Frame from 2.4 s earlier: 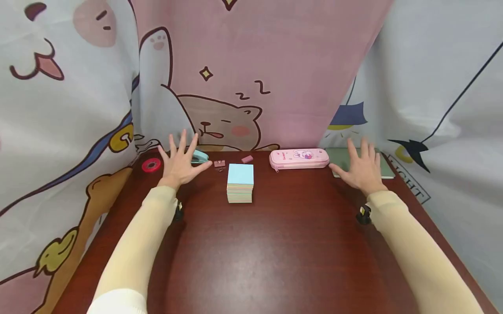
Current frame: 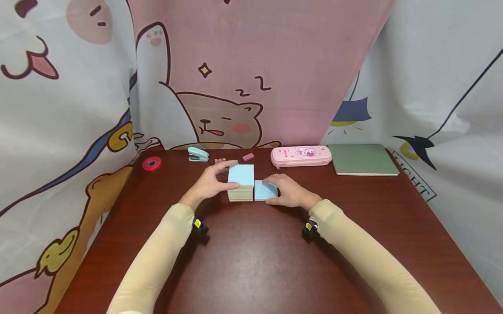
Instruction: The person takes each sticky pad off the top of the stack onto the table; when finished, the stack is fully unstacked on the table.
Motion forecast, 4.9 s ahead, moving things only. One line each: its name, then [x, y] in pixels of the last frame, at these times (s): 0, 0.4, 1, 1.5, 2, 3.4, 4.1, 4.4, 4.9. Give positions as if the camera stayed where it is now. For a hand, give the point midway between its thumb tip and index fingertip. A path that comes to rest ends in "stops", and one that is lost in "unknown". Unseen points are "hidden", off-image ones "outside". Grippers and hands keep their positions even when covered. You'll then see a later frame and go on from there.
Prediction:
blue sticky note pad: [241, 174] [241, 174] [241, 174] [261, 174] [292, 188] [286, 191] stops
yellow sticky note pad: hidden hidden hidden [240, 177] [240, 177] [240, 177] [276, 177] [301, 183] [316, 190]
right hand: [269, 192] [269, 192] [246, 175] [266, 175] [296, 188] [245, 178] [280, 179] [305, 184] [320, 190]

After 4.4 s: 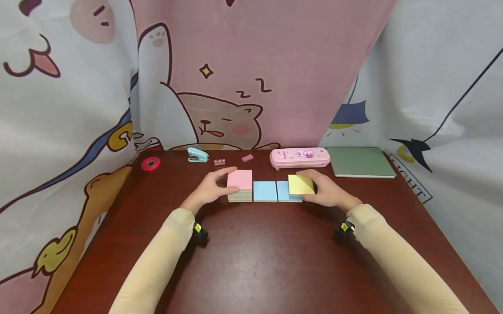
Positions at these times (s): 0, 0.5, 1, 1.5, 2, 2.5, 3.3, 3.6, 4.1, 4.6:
yellow sticky note pad: [301, 184] [315, 191] stops
pink sticky note pad: [240, 179] [240, 179] [240, 179] [240, 179] [240, 179] [241, 179] [310, 185] [328, 188] [336, 190] [339, 191]
right hand: [304, 185] [318, 191] [317, 192] [314, 190] [269, 178] [246, 181] [315, 185] [333, 188] [342, 190] [344, 191]

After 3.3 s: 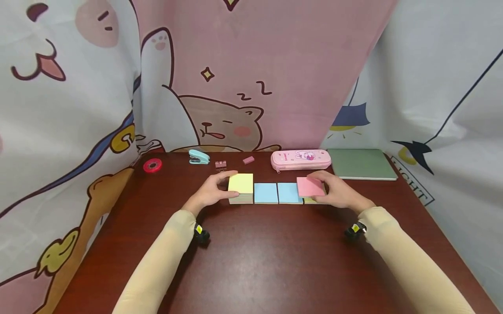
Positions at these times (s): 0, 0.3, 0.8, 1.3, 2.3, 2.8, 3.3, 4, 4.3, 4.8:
pink sticky note pad: [310, 187] [329, 190] [337, 192] stops
yellow sticky note pad: [241, 183] [241, 183] [241, 183] [241, 183] [241, 183] [241, 183] [241, 183] [259, 193] [254, 213] [252, 227]
right hand: [315, 187] [334, 190] [343, 192] [345, 193] [342, 188] [285, 178] [249, 184] [266, 194] [260, 215] [265, 229]

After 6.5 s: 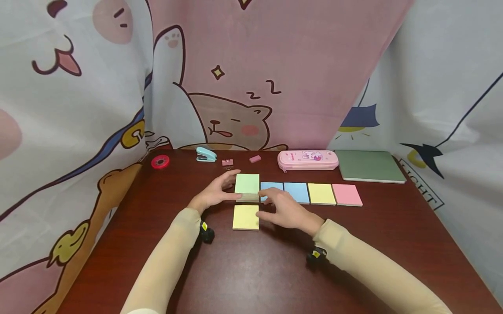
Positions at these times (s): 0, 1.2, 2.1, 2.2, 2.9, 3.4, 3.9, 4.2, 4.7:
green sticky note pad: [248, 183] [265, 186] [275, 218] stops
green sticky note pad: hidden [247, 186] [247, 186] [247, 186] [247, 186] [247, 186] [247, 186] [247, 186] [260, 186]
right hand: [262, 205] [271, 189] [281, 223] [281, 222] [280, 222] [279, 213] [258, 187] [254, 188] [267, 189]

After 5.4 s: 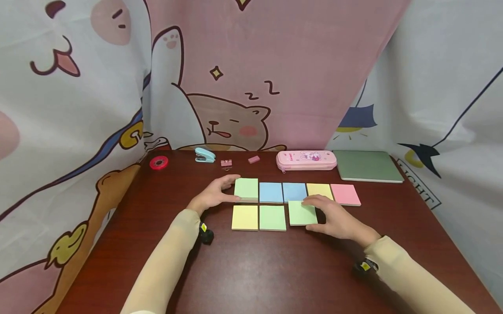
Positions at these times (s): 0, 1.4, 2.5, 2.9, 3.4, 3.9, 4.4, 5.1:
green sticky note pad: [246, 188] [246, 188] [246, 188] [247, 188] [281, 190] [325, 209] [330, 220] [328, 218]
right hand: [309, 216] [308, 222] [256, 188] [253, 189] [287, 194] [331, 215] [337, 226] [337, 225]

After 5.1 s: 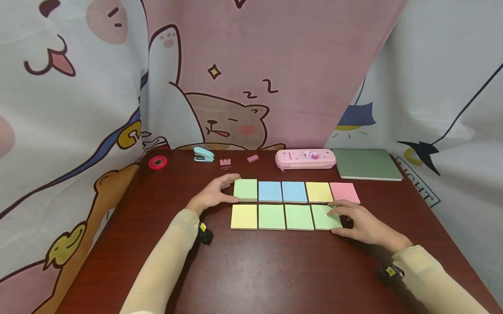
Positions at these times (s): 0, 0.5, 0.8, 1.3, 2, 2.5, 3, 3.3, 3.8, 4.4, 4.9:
green sticky note pad: [245, 188] [245, 188] [245, 188] [245, 188] [245, 188] [245, 188] [273, 180] [313, 185] [357, 206] [358, 217] [355, 218]
right hand: [336, 224] [337, 225] [337, 224] [311, 192] [256, 189] [251, 189] [281, 183] [322, 190] [365, 211] [368, 227] [366, 228]

